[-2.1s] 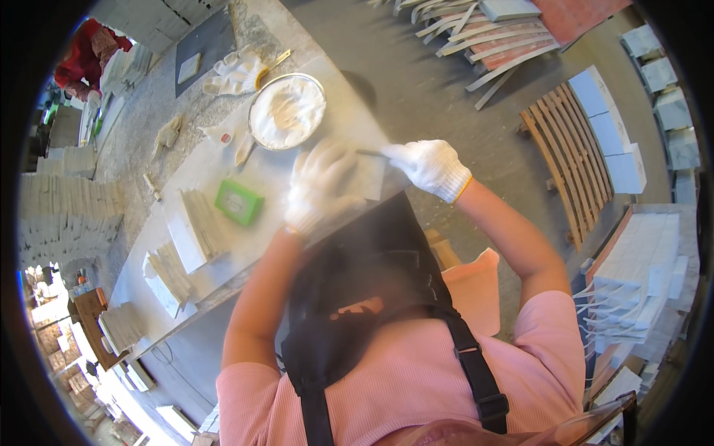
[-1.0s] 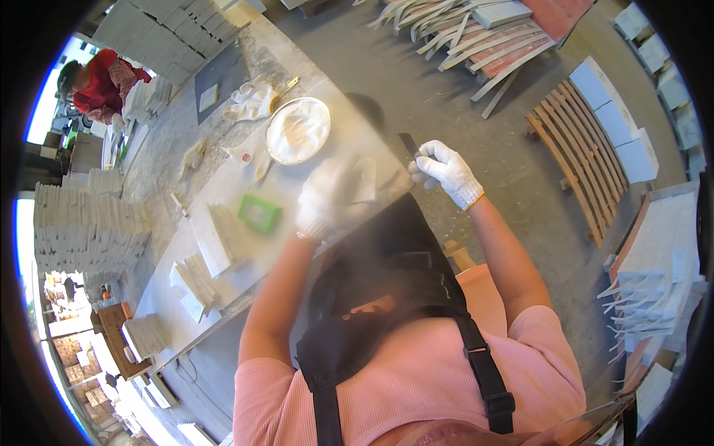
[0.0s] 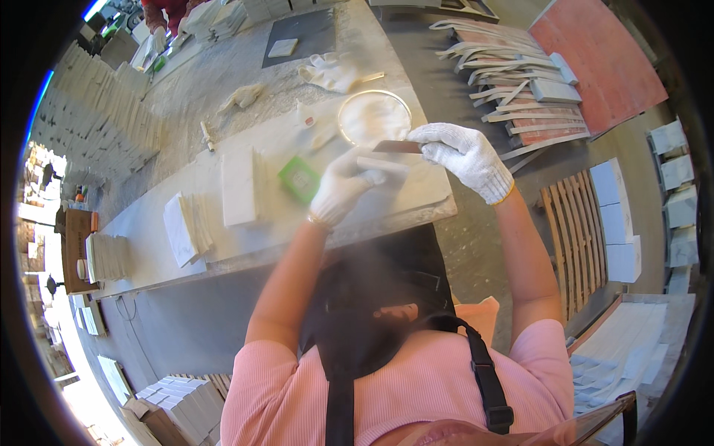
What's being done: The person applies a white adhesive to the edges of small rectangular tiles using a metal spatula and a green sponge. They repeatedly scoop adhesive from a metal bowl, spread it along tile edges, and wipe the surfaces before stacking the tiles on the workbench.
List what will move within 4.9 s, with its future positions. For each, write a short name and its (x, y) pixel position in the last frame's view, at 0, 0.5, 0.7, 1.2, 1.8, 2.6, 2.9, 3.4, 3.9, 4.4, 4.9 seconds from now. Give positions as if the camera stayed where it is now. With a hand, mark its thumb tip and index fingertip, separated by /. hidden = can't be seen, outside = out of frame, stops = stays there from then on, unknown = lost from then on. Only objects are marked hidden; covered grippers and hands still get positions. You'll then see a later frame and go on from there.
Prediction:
flat metal spatula blade: (398, 147) (371, 165) (385, 171) (373, 173) (389, 163) (388, 161) (395, 157) (389, 166) stops
left hand: (381, 177)/(379, 156) (384, 177)/(384, 159) (382, 184)/(388, 165) (383, 183)/(384, 173) (382, 184)/(384, 163) (383, 182)/(383, 152) (382, 183)/(388, 155) (384, 184)/(388, 162) stops
right hand: (425, 152)/(414, 138) (397, 156)/(381, 150) (409, 161)/(392, 154) (397, 162)/(378, 154) (417, 169)/(401, 154) (416, 173)/(401, 155) (422, 161)/(406, 147) (418, 171)/(402, 156) (412, 176)/(399, 157) (420, 176)/(404, 162) (419, 175)/(403, 157)

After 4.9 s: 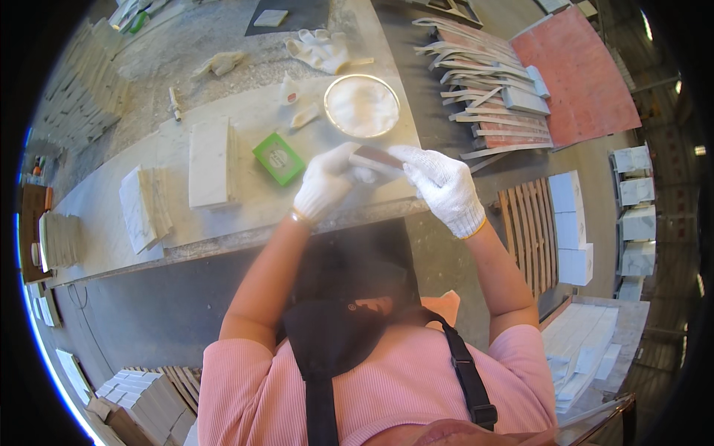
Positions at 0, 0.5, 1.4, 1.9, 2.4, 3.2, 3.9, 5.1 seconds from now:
small rectangular white marble tile: (373, 168) (368, 169) (372, 170) (368, 170) (361, 175) (342, 187) (369, 166) (378, 191)
flat metal spatula blade: (380, 157) (381, 151) (394, 150) (392, 153) (378, 157) (332, 165) (442, 175) (403, 195)
left hand: (370, 175)/(369, 155) (365, 178)/(374, 164) (366, 177)/(369, 163) (362, 176)/(367, 159) (363, 179)/(367, 164) (352, 179)/(357, 170) (369, 162)/(371, 140) (376, 211)/(384, 174)
right hand: (409, 168)/(395, 147) (400, 171)/(394, 149) (409, 175)/(408, 150) (406, 171)/(403, 147) (389, 179)/(387, 153) (353, 196)/(350, 169) (448, 204)/(443, 193) (416, 209)/(412, 194)

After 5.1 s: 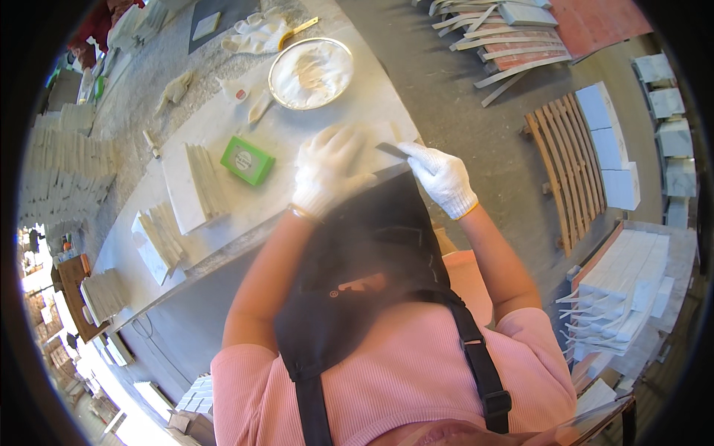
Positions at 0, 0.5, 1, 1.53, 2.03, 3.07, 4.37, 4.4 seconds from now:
flat metal spatula blade: (393, 152) (388, 146) (391, 148) (402, 140) (399, 139) (403, 152) (452, 117) (455, 118)
left hand: (366, 177)/(361, 135) (370, 178)/(361, 133) (371, 176)/(363, 135) (378, 173)/(367, 135) (379, 171)/(368, 134) (365, 169)/(356, 129) (454, 149)/(417, 95) (463, 149)/(426, 95)
right hand: (413, 163)/(403, 147) (399, 160)/(392, 142) (409, 157)/(397, 136) (417, 153)/(409, 135) (414, 152)/(404, 134) (416, 166)/(409, 147) (460, 147)/(466, 117) (464, 148)/(472, 118)

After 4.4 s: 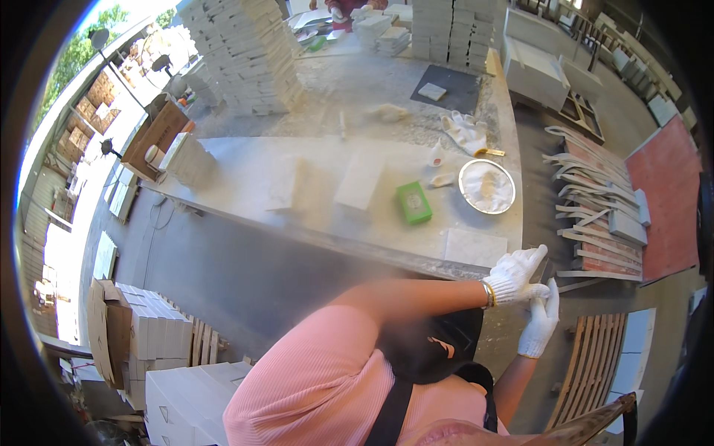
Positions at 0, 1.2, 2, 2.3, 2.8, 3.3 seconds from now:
flat metal spatula blade: (546, 273) (543, 299) (544, 308) (535, 309) (520, 293) (516, 281)
left hand: (542, 293)/(540, 246) (538, 313)/(527, 308) (481, 282)/(492, 252) (480, 275)/(493, 244) stops
right hand: (540, 295)/(555, 279) (534, 325)/(552, 305) (540, 326)/(540, 316) (537, 315)/(532, 312) (521, 299)/(513, 299) (518, 291)/(512, 291)

